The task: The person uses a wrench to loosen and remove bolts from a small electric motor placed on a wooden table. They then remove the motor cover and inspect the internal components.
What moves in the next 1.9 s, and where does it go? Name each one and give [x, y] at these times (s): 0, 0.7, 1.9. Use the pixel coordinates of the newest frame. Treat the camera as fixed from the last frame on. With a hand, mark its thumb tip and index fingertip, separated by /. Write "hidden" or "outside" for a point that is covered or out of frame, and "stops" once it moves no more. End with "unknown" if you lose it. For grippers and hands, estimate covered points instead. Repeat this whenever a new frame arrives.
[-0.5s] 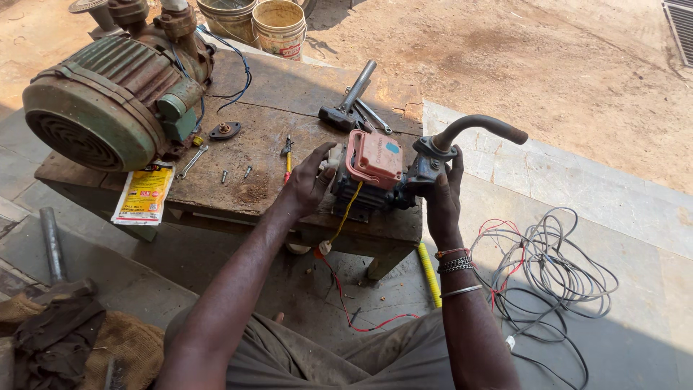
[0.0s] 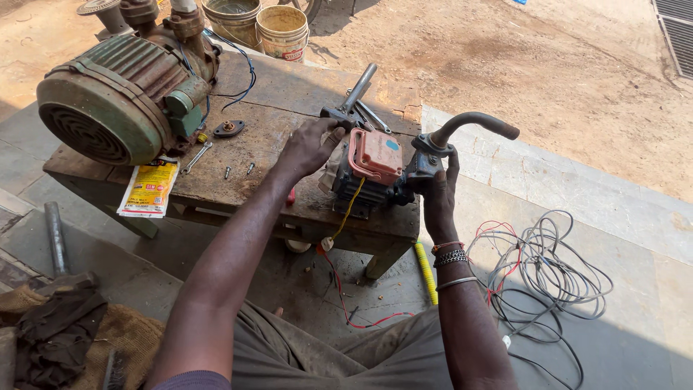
small electric motor with pink cover and curved pipe: [381, 173] [380, 180] [363, 186]
left hand: [345, 128]/[338, 130] [333, 141]/[323, 164] [317, 171]/[326, 162]
right hand: [442, 174]/[452, 148] [441, 175]/[447, 150] [382, 130]/[357, 116]

